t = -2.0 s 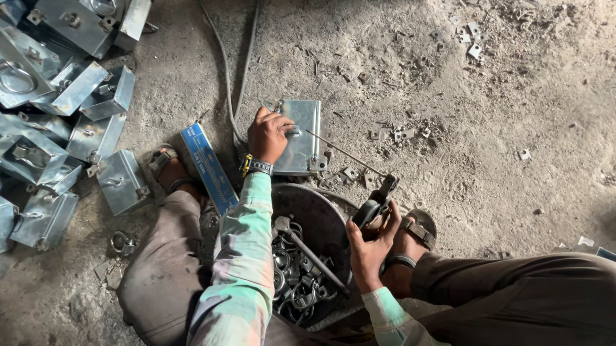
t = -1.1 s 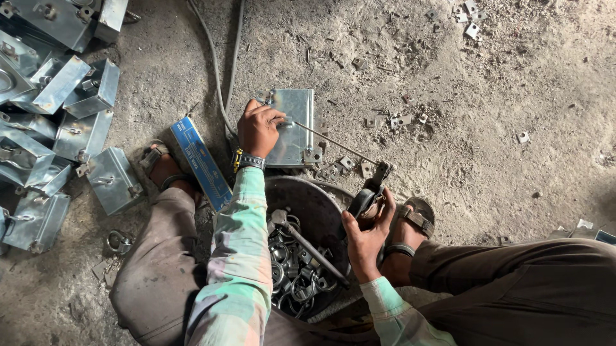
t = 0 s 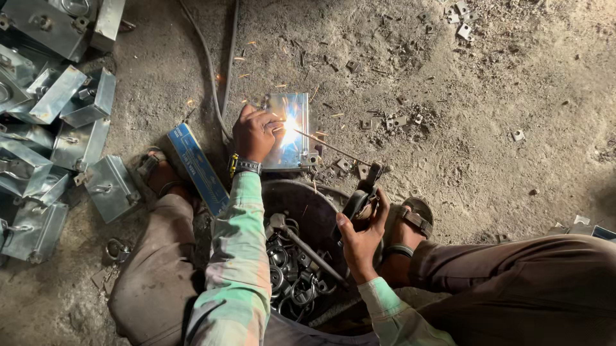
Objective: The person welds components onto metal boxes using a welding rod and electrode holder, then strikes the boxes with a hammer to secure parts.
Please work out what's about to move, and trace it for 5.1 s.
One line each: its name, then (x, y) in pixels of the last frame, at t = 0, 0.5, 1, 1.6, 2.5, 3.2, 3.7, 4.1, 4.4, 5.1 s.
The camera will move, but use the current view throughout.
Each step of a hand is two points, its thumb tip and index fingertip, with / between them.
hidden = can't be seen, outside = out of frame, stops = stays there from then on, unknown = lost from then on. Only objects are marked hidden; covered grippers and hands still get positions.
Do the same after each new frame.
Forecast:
black electrode holder with welding rod: (363, 192) (360, 194) (386, 189) (394, 190) (428, 201) (365, 155) (346, 164) (342, 159) (345, 159) (361, 149)
galvanized metal box with mounting tabs: (285, 132) (285, 132) (285, 132) (285, 132) (231, 82) (277, 124) (273, 121) (275, 120) (277, 118) (280, 115)
left hand: (277, 122)/(278, 121) (275, 122)/(269, 122) (266, 122)/(275, 121) (281, 126)/(251, 107) (196, 121)/(226, 98) (264, 156)/(237, 116) (252, 155)/(230, 104) (256, 156)/(233, 104) (258, 154)/(235, 104) (261, 152)/(238, 104)
right hand: (341, 215)/(376, 188) (336, 215)/(373, 189) (356, 209)/(401, 188) (364, 206)/(408, 186) (398, 210)/(439, 201) (342, 180)/(383, 146) (324, 190)/(363, 155) (319, 187)/(356, 150) (322, 184)/(359, 148) (345, 168)/(373, 136)

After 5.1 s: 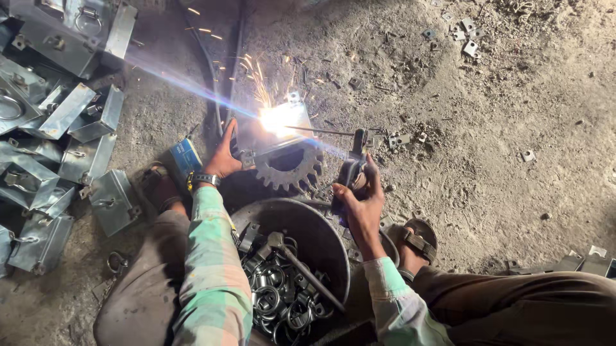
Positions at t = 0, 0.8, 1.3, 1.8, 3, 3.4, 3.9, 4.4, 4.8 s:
black electrode holder with welding rod: (353, 166) (361, 131) (363, 153) (341, 159) (322, 164) (323, 158) (338, 157) (328, 161) (337, 162)
galvanized metal box with mounting tabs: (274, 130) (279, 127) (293, 117) stops
left hand: (254, 167)/(232, 118) (258, 161)/(235, 113) (283, 143)/(250, 83) (284, 140)/(250, 86) (283, 144)/(255, 88) (288, 142)/(259, 89) (290, 141)/(258, 87) (286, 139)/(252, 86) (291, 139)/(258, 91)
right hand: (337, 186)/(365, 153) (337, 169)/(382, 115) (362, 196)/(376, 137) (346, 194)/(347, 139) (335, 195)/(320, 148) (338, 196)/(326, 145) (342, 190)/(341, 142) (339, 193)/(327, 142) (337, 193)/(329, 158)

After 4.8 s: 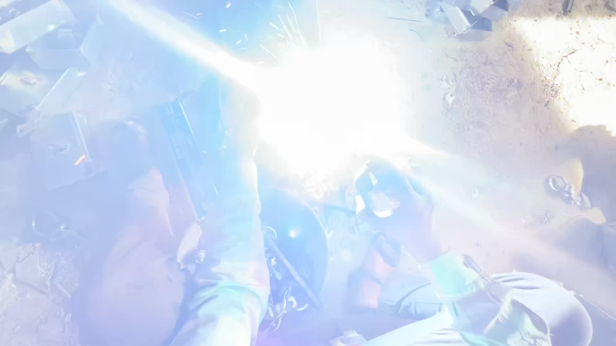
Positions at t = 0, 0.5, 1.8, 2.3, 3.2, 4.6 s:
black electrode holder with welding rod: (373, 171) (372, 170) (457, 162) (549, 195) (412, 180) (372, 201)
galvanized metal box with mounting tabs: (309, 114) (307, 114) (305, 115) (312, 146) outside hidden
left hand: (298, 137)/(286, 81) (292, 138)/(284, 77) (292, 138)/(281, 81) (304, 167)/(330, 94) (224, 123)/(188, 109) (230, 176)/(212, 169)
right hand: (360, 198)/(374, 166) (362, 200)/(387, 155) (419, 183)/(482, 148) (436, 190)/(485, 160) (455, 167)/(472, 168) (511, 273)/(532, 280)

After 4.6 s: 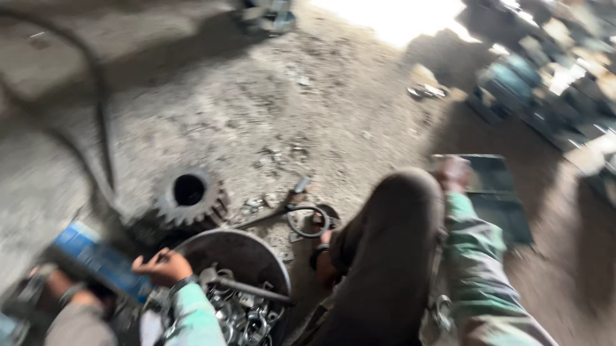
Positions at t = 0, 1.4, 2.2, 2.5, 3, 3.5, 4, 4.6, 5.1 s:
galvanized metal box with mounting tabs: (474, 174) (140, 205) (145, 199) (145, 199) (145, 199) (145, 199) (145, 199) (145, 199) (163, 201)
metal ring handle with tab: hidden hidden hidden (163, 237) (180, 190) (178, 186) (175, 186) (181, 206) (181, 209)
left hand: (162, 251)/(138, 257) (118, 257)/(90, 264) (81, 257)/(58, 266) (81, 255)/(64, 262) (105, 246)/(88, 248) (105, 246)/(89, 249) (107, 244)/(89, 247) (124, 233)/(117, 229) (206, 227)/(204, 222)
right hand: (415, 168)/(432, 162) (182, 229)/(179, 224) (198, 311)/(192, 303) (168, 219)/(165, 222) (180, 181)/(177, 181) (179, 174)/(179, 175) (178, 182)/(172, 179) (186, 219)/(181, 214) (216, 163)/(213, 161)

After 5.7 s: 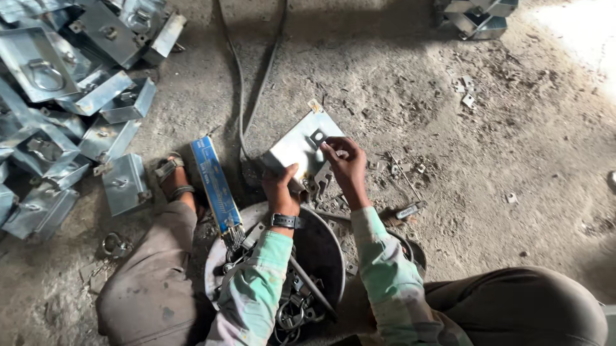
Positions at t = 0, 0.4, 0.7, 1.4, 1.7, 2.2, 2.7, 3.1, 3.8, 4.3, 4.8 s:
black electrode holder with welding rod: (401, 213) (401, 213) (401, 213) (401, 214) (397, 206) (401, 191) (362, 202) stops
metal ring handle with tab: (319, 138) (323, 144) (311, 154) (302, 141) (301, 143) (298, 139) (296, 142) (294, 143) stops
left hand: (297, 166)/(288, 160) (293, 173)/(284, 165) (304, 155)/(304, 137) (297, 142)/(304, 138) (295, 140)/(298, 138) (289, 138)/(296, 134) (283, 141)/(291, 137) (285, 141)/(289, 138) stops
right hand: (323, 148)/(325, 143) (330, 143)/(330, 139) (319, 150)/(320, 146) (408, 202)/(426, 218) (398, 199)/(397, 196) (385, 202)/(396, 201) (330, 216)/(368, 203) (330, 213)/(367, 197) (328, 213)/(362, 195) (327, 215)/(361, 197) (325, 215)/(356, 196)

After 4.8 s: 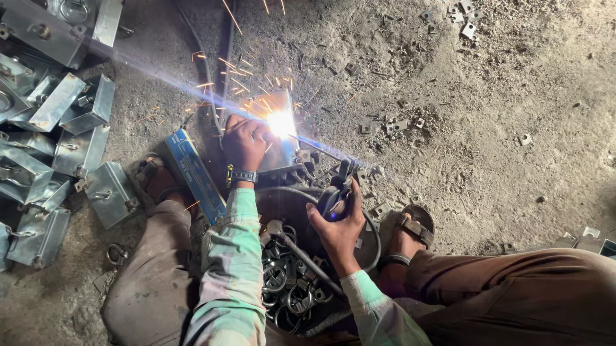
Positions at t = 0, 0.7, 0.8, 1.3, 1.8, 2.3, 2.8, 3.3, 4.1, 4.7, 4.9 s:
black electrode holder with welding rod: (337, 190) (363, 186) (364, 186) (371, 187) (402, 192) (406, 193) (408, 190) (347, 187) (332, 183) (342, 178) (346, 175)
galvanized metal box with mounting tabs: (272, 132) (272, 132) (272, 132) (272, 132) (276, 141) (235, 101) (275, 128) (276, 135) (277, 130) stops
metal ring handle with tab: (271, 130) (272, 129) (271, 129) (270, 130) (275, 134) (237, 82) (272, 112) (275, 130) hidden hidden hidden
left hand: (261, 128)/(263, 125) (262, 125)/(262, 126) (261, 125)/(263, 124) (260, 126)/(261, 122) (308, 158)/(257, 151) (205, 138)/(253, 119) (262, 158)/(236, 121) (250, 166)/(233, 113) (253, 162)/(232, 116) stops
right hand: (311, 206)/(344, 177) (334, 194)/(375, 178) (334, 195)/(376, 179) (340, 195)/(381, 179) (375, 193)/(406, 186) (381, 191)/(418, 185) (381, 193)/(424, 187) (321, 206)/(359, 177) (309, 201)/(344, 168) (320, 194)/(351, 166) (326, 187)/(353, 164)

